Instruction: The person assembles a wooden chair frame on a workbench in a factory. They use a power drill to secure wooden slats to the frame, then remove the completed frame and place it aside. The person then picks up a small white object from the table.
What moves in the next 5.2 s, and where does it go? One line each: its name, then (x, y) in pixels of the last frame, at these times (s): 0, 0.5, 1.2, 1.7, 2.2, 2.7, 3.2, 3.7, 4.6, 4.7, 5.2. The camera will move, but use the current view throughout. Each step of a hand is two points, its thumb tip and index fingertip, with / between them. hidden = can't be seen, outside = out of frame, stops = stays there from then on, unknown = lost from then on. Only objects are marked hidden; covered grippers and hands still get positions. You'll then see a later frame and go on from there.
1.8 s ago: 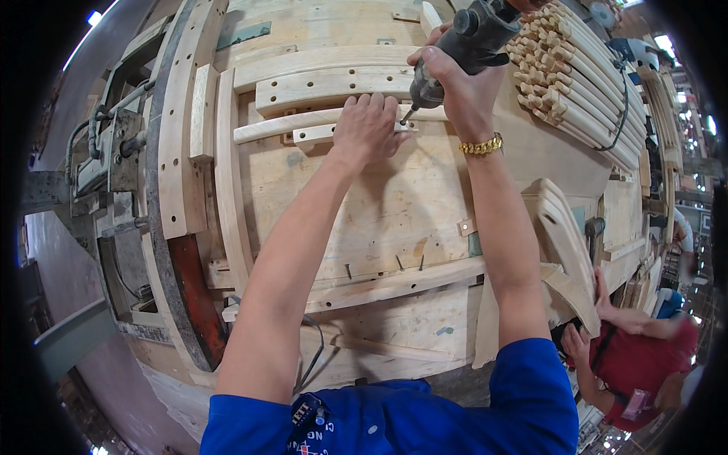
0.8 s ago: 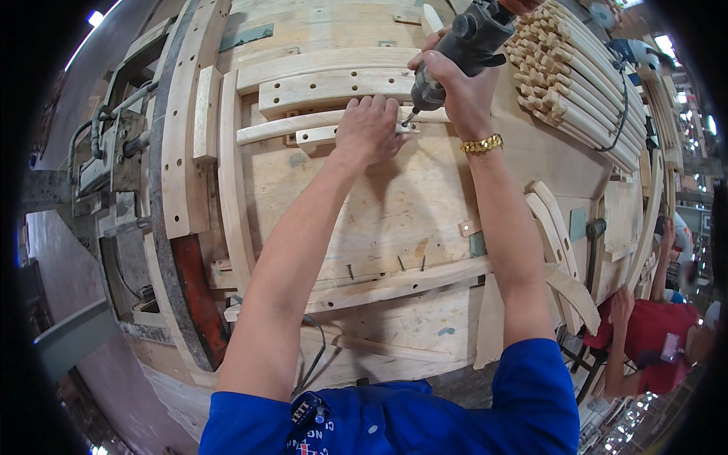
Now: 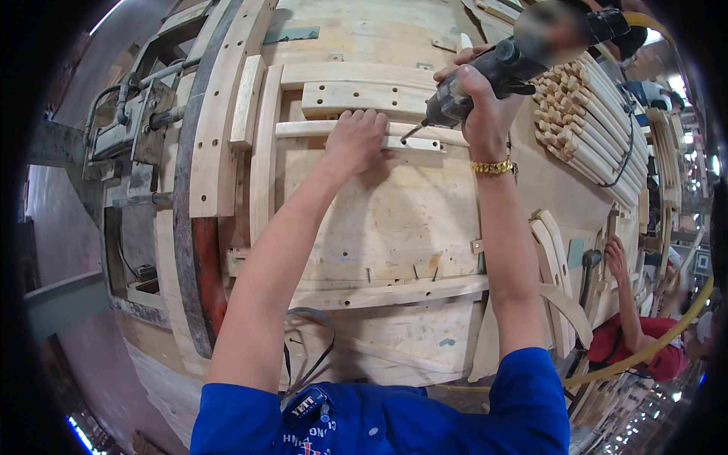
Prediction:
dark grey power drill: (500, 71) (474, 63) (472, 63) (461, 54) (461, 58) (451, 63) (461, 63) (430, 58) (443, 60) (443, 60) (433, 52)
right hand: (460, 65)/(468, 51) (417, 78)/(428, 60) (423, 79)/(434, 55) (396, 71)/(413, 45) (386, 74)/(397, 49) (381, 81)/(388, 62) (393, 80)/(405, 50) (381, 84)/(390, 51) (380, 84)/(393, 53) (381, 83)/(393, 52) (388, 72)/(404, 37)

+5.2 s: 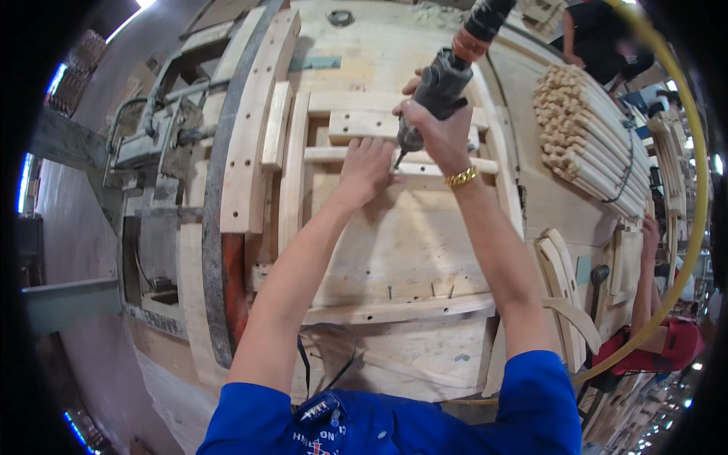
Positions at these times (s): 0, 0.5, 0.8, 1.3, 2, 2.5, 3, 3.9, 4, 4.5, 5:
dark grey power drill: (444, 84) (514, 363) (476, 327) (476, 332) (449, 358) stops
left hand: (401, 179)/(387, 153) (354, 261)/(351, 242) (390, 305)/(368, 288) (247, 331)/(245, 323) (171, 278)/(171, 278) (173, 278)/(172, 276) (177, 293)/(174, 288) (244, 413)/(240, 407) (271, 412)/(268, 407) (251, 389)/(238, 393) (251, 393)/(235, 397)
right hand: (407, 106)/(420, 74) (533, 373)/(538, 344) (483, 349)/(472, 341) (482, 360)/(488, 346) (431, 411)/(440, 407) (416, 411)/(425, 407) (429, 396)/(438, 392) (388, 279)/(414, 265) (388, 276)/(413, 261) (386, 281)/(407, 266) (380, 297)/(400, 284)

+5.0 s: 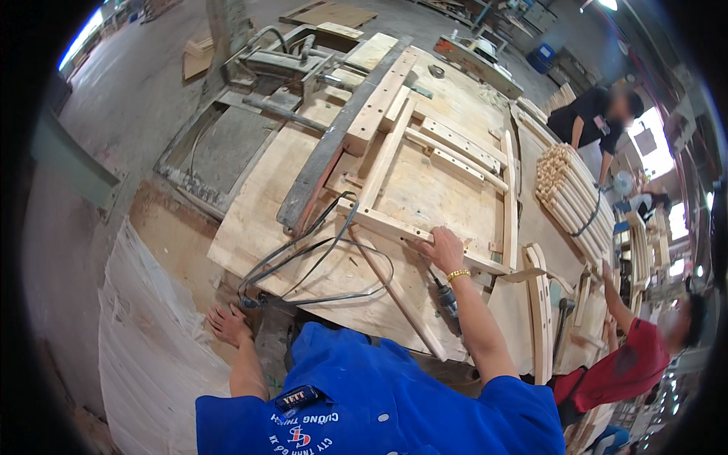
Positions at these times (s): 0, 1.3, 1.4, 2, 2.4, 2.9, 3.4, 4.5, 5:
left hand: (230, 302)/(211, 298) (204, 275)/(195, 272) (202, 267)/(194, 263) (425, 178)/(426, 157) (453, 178)/(459, 159) (454, 178)/(454, 159) (453, 160)/(445, 157) (442, 173)/(441, 151) (455, 177)/(445, 154)
right hand: (418, 240)/(434, 238) (417, 235)/(425, 229) (419, 230)/(426, 225) (497, 223)/(506, 223) (473, 234)/(481, 229) (459, 233)/(465, 230) stops

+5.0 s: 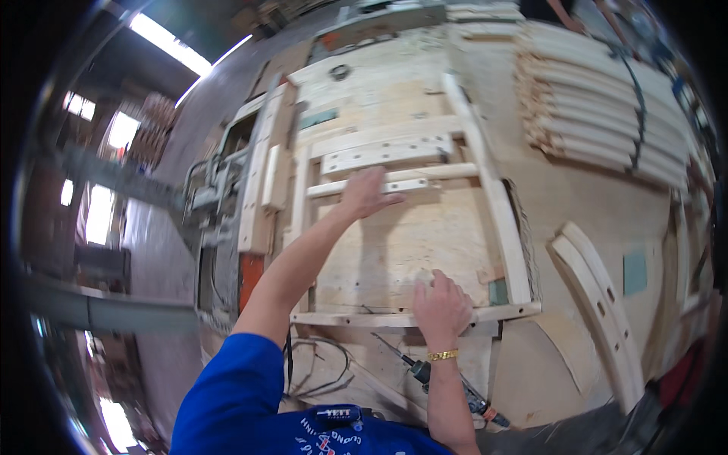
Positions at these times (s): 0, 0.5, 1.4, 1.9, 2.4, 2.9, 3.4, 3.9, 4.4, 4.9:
wooden chair frame: (392, 177) (326, 153) (153, 385) (282, 421) (330, 442) outside outside (218, 443) outside hidden
left hand: (405, 198)/(381, 176) (347, 163)/(317, 151) (62, 289)/(72, 268) (178, 276)/(196, 268) (255, 344)/(276, 338) (264, 426)/(264, 405) outside (201, 432)/(193, 426) (141, 427)/(123, 400) (186, 401)/(182, 377)
right hand: (421, 283)/(434, 274) (424, 284)/(435, 272) (403, 437)/(430, 415) outside outside outside/(450, 434) (292, 452)/(285, 431) (283, 449)/(275, 431) outside (601, 316)/(607, 309)

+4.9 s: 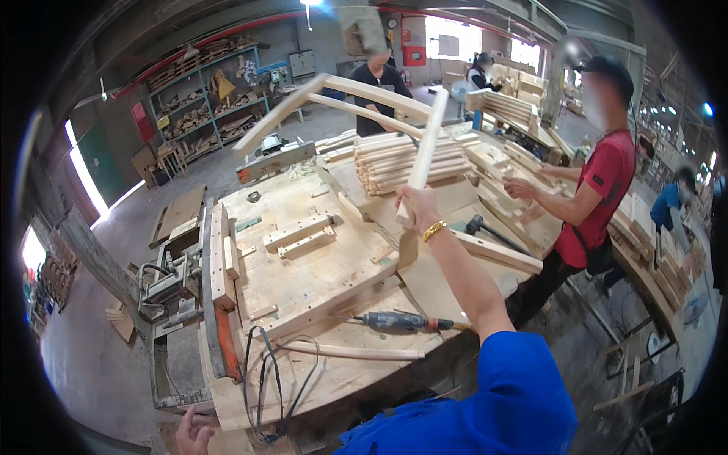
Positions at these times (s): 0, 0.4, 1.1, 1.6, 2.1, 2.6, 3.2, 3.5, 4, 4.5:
wooden chair frame: (366, 114) (380, 107) (390, 102) (413, 98) (440, 95) (468, 92) (468, 92) (468, 92) hidden hidden
curved wooden chair leg with slots: (487, 250) (487, 250) (487, 250) (487, 250) (487, 250) (487, 250) (500, 248) (479, 250) (515, 250) (551, 283)
left hand: (207, 428)/(195, 408) outside (249, 446)/(239, 448) (235, 425)/(225, 424) (290, 376)/(287, 365) (421, 367)/(424, 355) (479, 371)/(480, 362) (483, 328)/(482, 319) (546, 302)/(538, 293) (573, 328)/(569, 315)
right hand: (401, 188)/(403, 189) (392, 154)/(397, 158) (386, 128)/(391, 133) (421, 105)/(426, 106) (511, 289)/(512, 284) outside (522, 271)/(528, 254) (502, 271)/(505, 259) (593, 300)/(597, 289) (682, 281)/(686, 275)

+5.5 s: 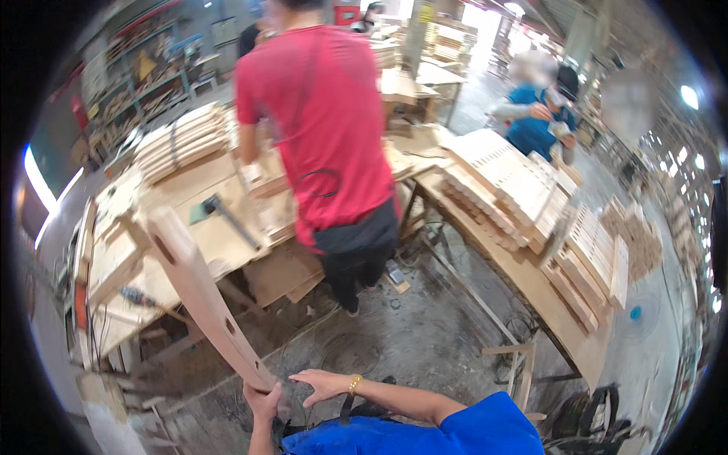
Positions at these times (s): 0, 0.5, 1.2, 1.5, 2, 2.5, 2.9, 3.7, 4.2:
curved wooden chair leg with slots: (210, 307) (148, 320) (105, 273) (124, 208) (147, 204) (145, 208) (135, 205) (135, 205) hidden
thin rounded wooden slat: hidden hidden hidden hidden hidden hidden (165, 155) (110, 191) (84, 216)
left hand: (277, 383)/(262, 370) (164, 387)/(161, 370) (111, 313)/(110, 304) (105, 272)/(105, 272) (110, 277)/(109, 277) (111, 281)/(111, 281) (110, 282)/(111, 283) (112, 279)/(112, 279) (86, 252)/(83, 244)
right hand: (305, 402)/(291, 377) (188, 398)/(188, 391) (108, 315)/(111, 308) (123, 232)/(130, 216) (152, 226)/(153, 210) (150, 224)/(153, 211) (148, 171)/(148, 165) (92, 211)/(91, 209) (86, 175)/(87, 174)

